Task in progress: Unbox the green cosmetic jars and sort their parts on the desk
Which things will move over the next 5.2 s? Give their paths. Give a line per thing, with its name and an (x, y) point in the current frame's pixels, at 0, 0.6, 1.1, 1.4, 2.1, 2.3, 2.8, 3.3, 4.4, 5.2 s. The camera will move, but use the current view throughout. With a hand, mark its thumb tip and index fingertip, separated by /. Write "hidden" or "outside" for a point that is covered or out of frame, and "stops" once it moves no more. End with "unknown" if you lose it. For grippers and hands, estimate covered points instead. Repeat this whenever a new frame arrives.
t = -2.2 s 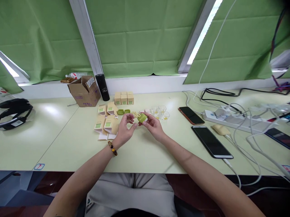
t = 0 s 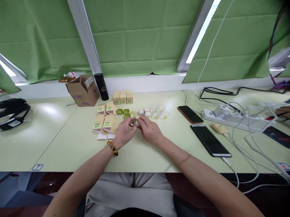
green cosmetic jar shell: (135, 122) (136, 121) (136, 118) (130, 114) (129, 113) (130, 113) (130, 114) (130, 114) (132, 114) (133, 120)
white inner jar cup: (137, 124) (141, 121) (147, 112) (148, 113) (141, 113) stops
left hand: (135, 125)/(136, 119) (138, 126)/(138, 117) (136, 122)/(133, 115) (130, 117)/(126, 112) (130, 117)/(126, 111) (130, 117)/(126, 111) (130, 117)/(126, 111) (130, 117)/(126, 111) (132, 118)/(129, 111) (129, 115)/(135, 124)
right hand: (140, 125)/(135, 120) (141, 123)/(139, 117) (147, 115)/(147, 110) (148, 115)/(149, 110) (143, 115)/(140, 113) (144, 117)/(140, 114) (143, 119)/(140, 114) (143, 118)/(139, 112) (141, 120)/(141, 111) (136, 124)/(133, 114)

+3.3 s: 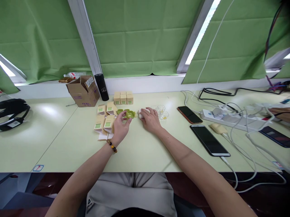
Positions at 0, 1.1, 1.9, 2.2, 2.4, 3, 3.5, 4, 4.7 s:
green cosmetic jar shell: (130, 114) (133, 114) (134, 120) (135, 120) (136, 120) stops
left hand: (131, 118)/(127, 111) (133, 118)/(130, 111) (130, 115)/(136, 124) (130, 116)/(136, 127) (132, 117)/(137, 128) (132, 119)/(134, 116) (133, 120)/(133, 120) (133, 121)/(133, 122) (136, 123)/(137, 113)
right hand: (144, 118)/(140, 113) (142, 121)/(142, 111) (137, 124)/(134, 114) (136, 126)/(134, 114) (137, 124)/(135, 114) (136, 123)/(136, 114) (136, 124)/(136, 116) (136, 125)/(134, 116) (139, 125)/(138, 113)

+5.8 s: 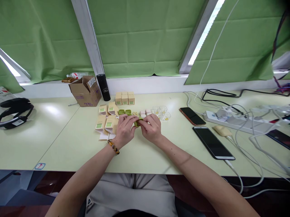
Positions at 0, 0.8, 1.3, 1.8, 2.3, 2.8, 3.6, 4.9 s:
green cosmetic jar shell: (137, 122) (138, 121) (131, 117) (123, 111) (121, 110) (121, 110) (125, 111) (123, 116)
small gold jar fitting: hidden (139, 123) (138, 124) (141, 112) (134, 115) stops
left hand: (135, 124)/(139, 118) (137, 123)/(137, 117) (132, 120)/(130, 113) (126, 113)/(122, 108) (120, 110)/(122, 114) (118, 110)/(121, 114) (120, 111)/(126, 113) (119, 118)/(119, 121)
right hand: (140, 122)/(137, 123) (141, 123)/(139, 125) (140, 124)/(139, 127) (142, 111)/(142, 113) (137, 115)/(135, 117) (137, 118)/(136, 119) (136, 132)/(135, 133) (135, 132)/(134, 133)

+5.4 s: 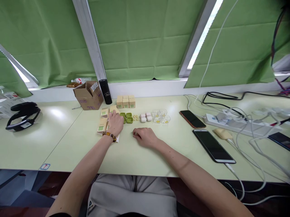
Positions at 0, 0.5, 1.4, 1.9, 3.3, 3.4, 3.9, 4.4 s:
small tan carton with green label: (132, 102) (132, 102) (132, 102) (135, 102) (137, 126) (138, 124) (136, 123) (132, 122)
left hand: (120, 121)/(120, 123) (118, 120)/(120, 121) (129, 107)/(131, 100) (132, 106)/(135, 102) (129, 120)/(128, 119) (130, 120)/(128, 118) (136, 126)/(132, 118) (137, 127)/(128, 117)
right hand: (136, 135)/(135, 136) (136, 135)/(135, 136) (136, 135)/(134, 135) (135, 135)/(134, 135) (143, 129)/(136, 122) (142, 129)/(137, 122) (136, 132)/(140, 122) (139, 131)/(140, 124)

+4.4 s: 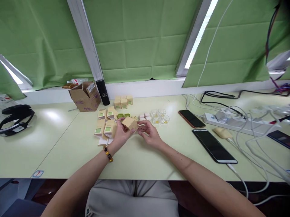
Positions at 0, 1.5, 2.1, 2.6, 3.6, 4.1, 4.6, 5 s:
small tan carton with green label: (130, 124) (137, 129) (137, 130) (137, 128) (136, 127) (133, 126) (136, 127) (136, 127)
left hand: (135, 129)/(126, 118) (134, 134)/(139, 124) (136, 134)/(139, 125) (136, 135)/(136, 123) (138, 133)/(135, 118) (134, 131)/(131, 117) (135, 133)/(141, 123) (133, 131)/(139, 120)
right hand: (138, 132)/(139, 125) (138, 132)/(139, 120) (139, 133)/(140, 119) (145, 126)/(147, 117) (153, 125)/(143, 121) (146, 130)/(142, 133) (141, 128)/(139, 127) (143, 124)/(144, 126)

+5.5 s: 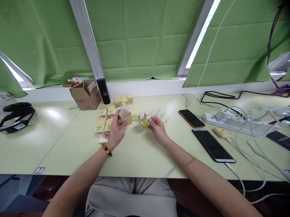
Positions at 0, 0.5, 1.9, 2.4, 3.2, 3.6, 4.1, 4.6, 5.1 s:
small tan carton with green label: (126, 116) (124, 118) (145, 117) (138, 118) (139, 120) (138, 121) (139, 120) (139, 120) (143, 116)
green cosmetic jar with clear cover: (145, 122) (139, 131) stops
left hand: (126, 120)/(121, 110) (118, 117)/(129, 114) (136, 128)/(132, 115) (135, 128)/(132, 116) (135, 130)/(134, 117) (136, 131)/(133, 119) (136, 130)/(134, 117) (136, 130)/(134, 116) (134, 132)/(135, 118)
right hand: (148, 118)/(150, 121) (141, 127)/(141, 129) (150, 125)/(147, 114) (142, 130)/(140, 117) (140, 127)/(139, 117) (139, 129)/(139, 119) (141, 125)/(140, 119) (142, 125)/(140, 120) (145, 122)/(144, 117)

